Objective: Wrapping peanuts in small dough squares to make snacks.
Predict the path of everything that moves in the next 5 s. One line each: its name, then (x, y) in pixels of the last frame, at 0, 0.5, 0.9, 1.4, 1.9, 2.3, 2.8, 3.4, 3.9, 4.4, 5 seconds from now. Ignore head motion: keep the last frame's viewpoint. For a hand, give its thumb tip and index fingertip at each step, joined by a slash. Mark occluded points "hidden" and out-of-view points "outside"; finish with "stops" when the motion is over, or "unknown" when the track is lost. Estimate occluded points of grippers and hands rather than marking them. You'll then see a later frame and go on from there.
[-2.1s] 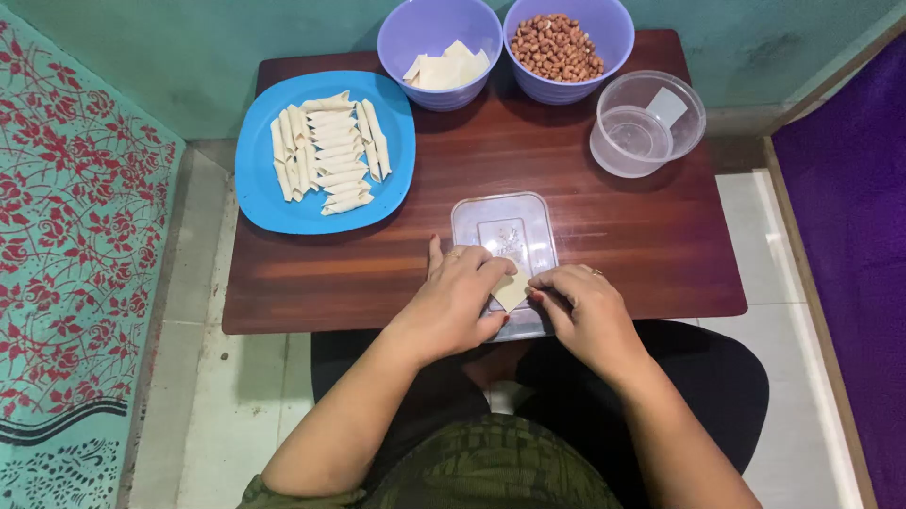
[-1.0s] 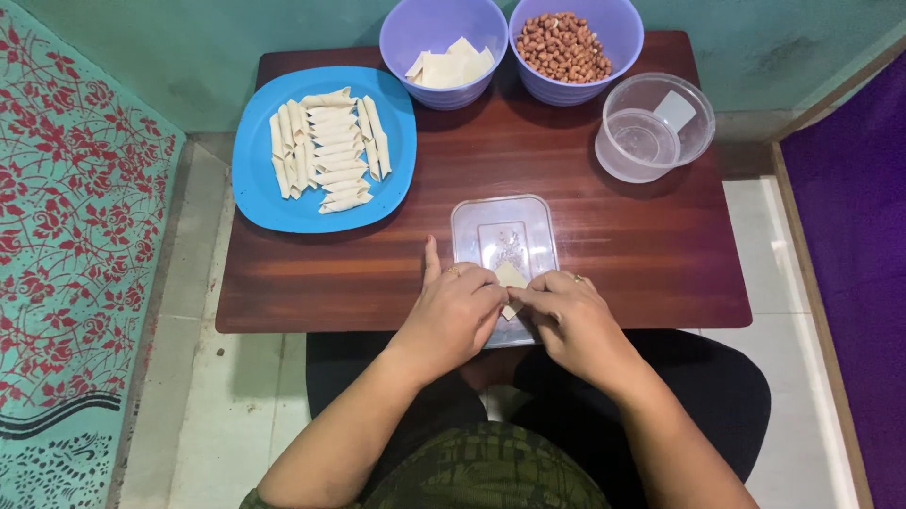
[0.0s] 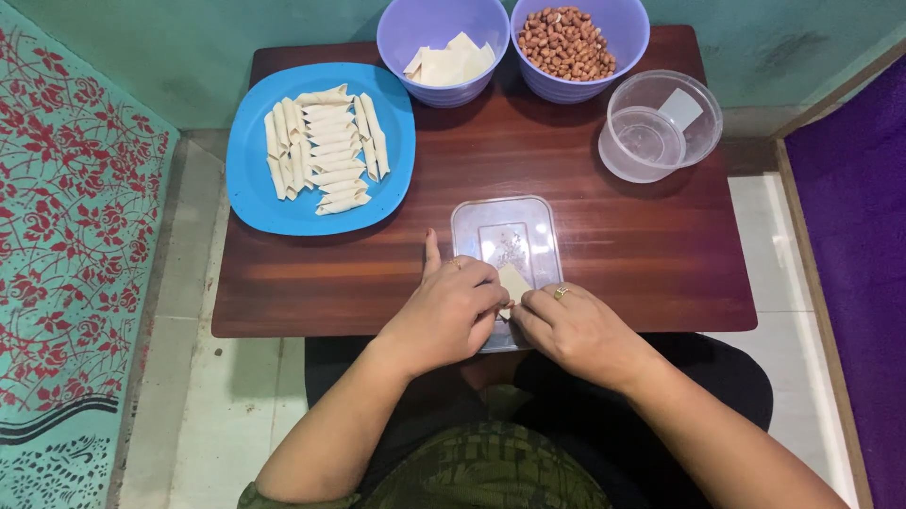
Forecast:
right hand: (522, 320)/(522, 315) (521, 315)/(518, 305) (523, 314)/(518, 305) (521, 308)/(521, 306) (524, 310)/(516, 302) stops

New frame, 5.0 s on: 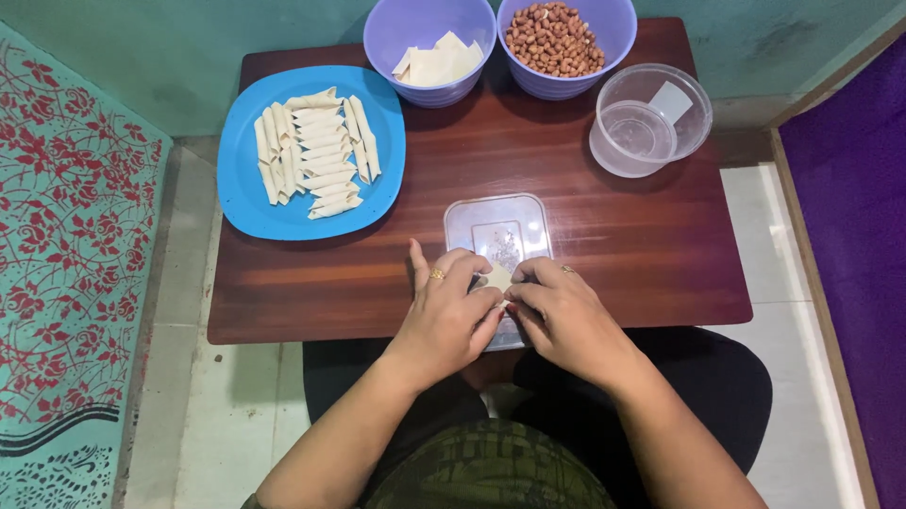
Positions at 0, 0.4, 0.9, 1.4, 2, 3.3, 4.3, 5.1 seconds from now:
left hand: (500, 308)/(494, 301) (498, 309)/(493, 298) (498, 301)/(492, 297) (498, 294)/(491, 292) (495, 301)/(493, 291) (498, 287)/(492, 283) (497, 289)/(493, 289) (491, 297)/(501, 293)
right hand: (520, 313)/(507, 300) (521, 311)/(518, 299) (519, 303)/(514, 296) (522, 306)/(513, 294) (514, 298)/(507, 288) (515, 297)/(512, 286) (671, 121)/(633, 134) (646, 132)/(644, 148)

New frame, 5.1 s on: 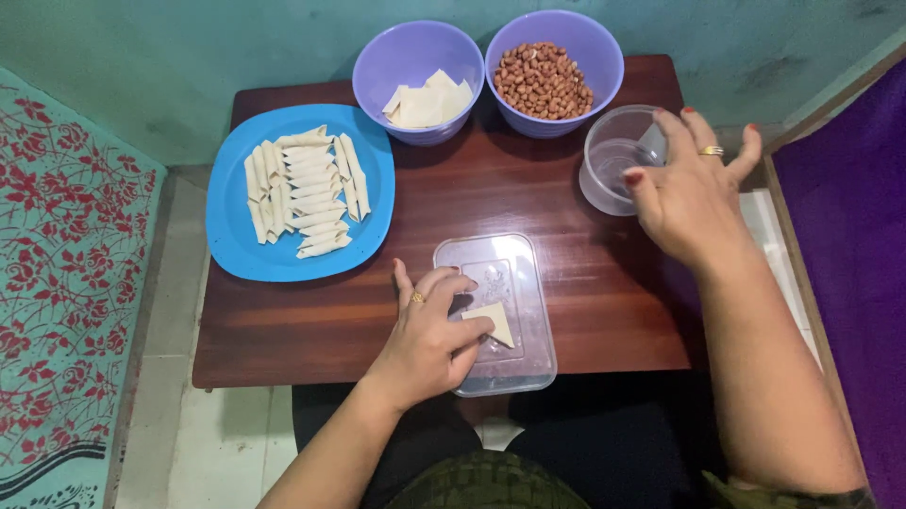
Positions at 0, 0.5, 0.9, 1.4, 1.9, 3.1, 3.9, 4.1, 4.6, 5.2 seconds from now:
right hand: (632, 172)/(631, 185) (538, 360)/(491, 319) (550, 366)/(505, 326) (628, 166)/(638, 195) (569, 349)/(519, 304) (517, 371)/(492, 318) (503, 367)/(487, 318) (511, 376)/(498, 326) (607, 367)/(569, 312) (496, 343)/(501, 336)

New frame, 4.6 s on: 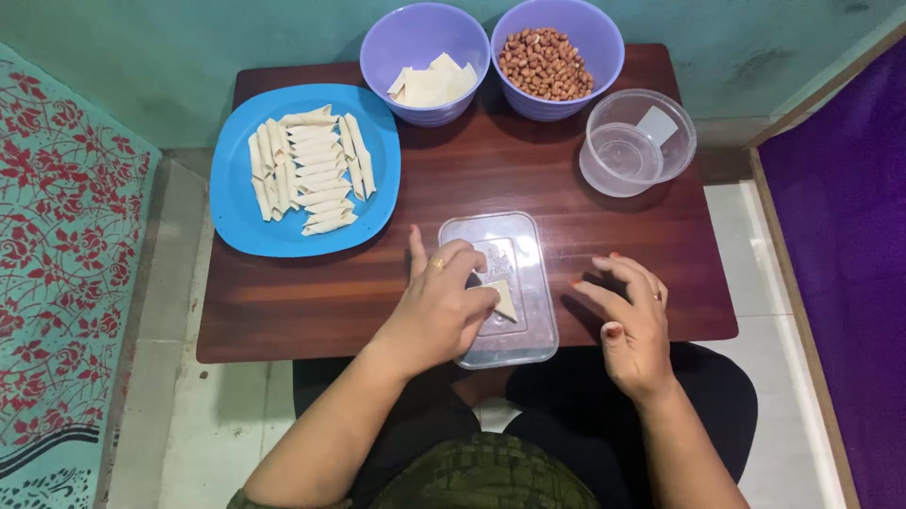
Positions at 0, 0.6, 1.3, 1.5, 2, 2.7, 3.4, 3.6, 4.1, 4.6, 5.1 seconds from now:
small pale dough wrapper: (498, 300) (502, 294) (504, 292) (503, 287) (504, 285) (502, 292) (498, 284) (497, 276) (498, 264) (497, 256) (509, 321)
left hand: (489, 306)/(487, 305) (496, 299)/(493, 297) (499, 295)/(491, 291) (498, 295)/(497, 282) (497, 292)/(496, 280) (496, 303)/(489, 293) (496, 294)/(492, 286) (493, 281)/(488, 275) (491, 276)/(490, 266) (491, 265)/(492, 256) (503, 326)/(492, 328)
right hand: (613, 334)/(574, 286) (504, 315)/(509, 308) (513, 304)/(514, 291) (510, 301)/(512, 288) (515, 293)/(514, 280) (524, 309)/(517, 291) (513, 295)/(509, 284) (513, 286)/(510, 277) (510, 275)/(508, 267) (511, 270)/(506, 252) (527, 337)/(520, 325)

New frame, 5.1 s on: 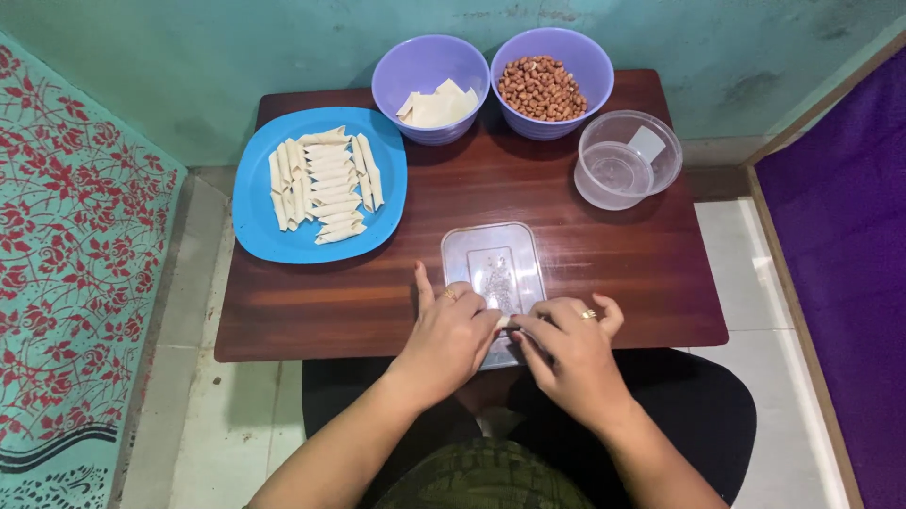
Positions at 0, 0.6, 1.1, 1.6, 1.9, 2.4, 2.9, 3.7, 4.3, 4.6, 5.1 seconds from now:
small pale dough wrapper: (503, 321) (497, 307) (490, 290) (482, 273) (480, 257) (494, 248) (501, 326) (502, 296) (503, 267) (500, 255) (505, 292)
left hand: (498, 326)/(487, 328) (492, 312)/(485, 314) (485, 310)/(489, 291) (471, 292)/(478, 269) (485, 281)/(489, 268) (481, 254)/(478, 247) (491, 332)/(495, 318) (514, 332)/(498, 292) (504, 303)/(491, 248) (505, 297)/(497, 255) (495, 298)/(496, 290)
right hand: (519, 336)/(512, 324) (513, 334)/(501, 307) (498, 335)/(495, 293) (479, 298)/(491, 256) (485, 275)/(486, 239) (519, 289)/(523, 247) (518, 364)/(510, 329) (520, 343)/(513, 282) (506, 313)/(499, 273) (514, 282)/(502, 257) (596, 282)/(539, 249)

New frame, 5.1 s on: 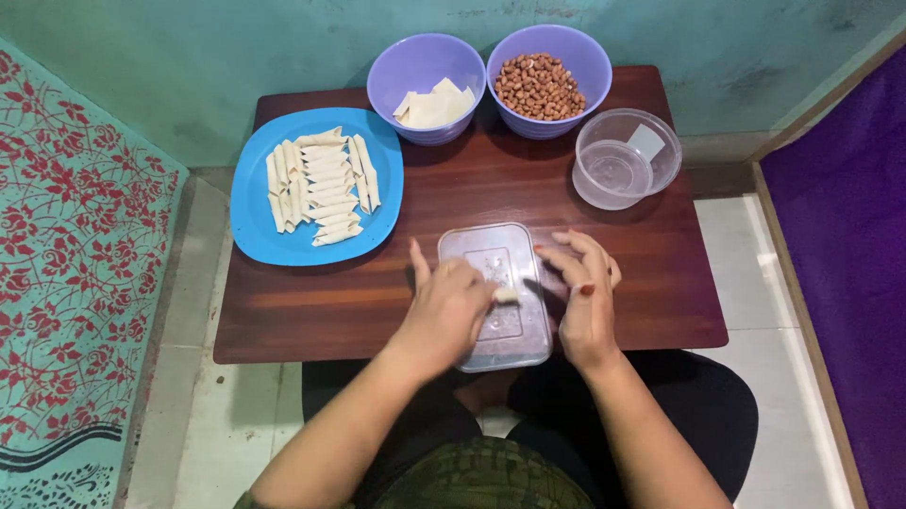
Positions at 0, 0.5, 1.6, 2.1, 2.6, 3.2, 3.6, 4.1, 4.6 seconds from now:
small pale dough wrapper: (503, 294) (505, 312) (501, 286) (417, 243) (289, 232) (293, 229) (299, 233) (299, 232) (308, 230)
left hand: (492, 300)/(494, 292) (492, 330)/(494, 319) (488, 299)/(487, 301) (424, 252)/(425, 257) (281, 241)/(288, 231) (273, 233)/(278, 224) (285, 237)/(288, 231) (277, 224)/(279, 217) (304, 235)/(307, 224)
right hand: (591, 286)/(536, 252) (531, 349)/(504, 319) (555, 307)/(536, 279) (565, 301)/(543, 283) stops

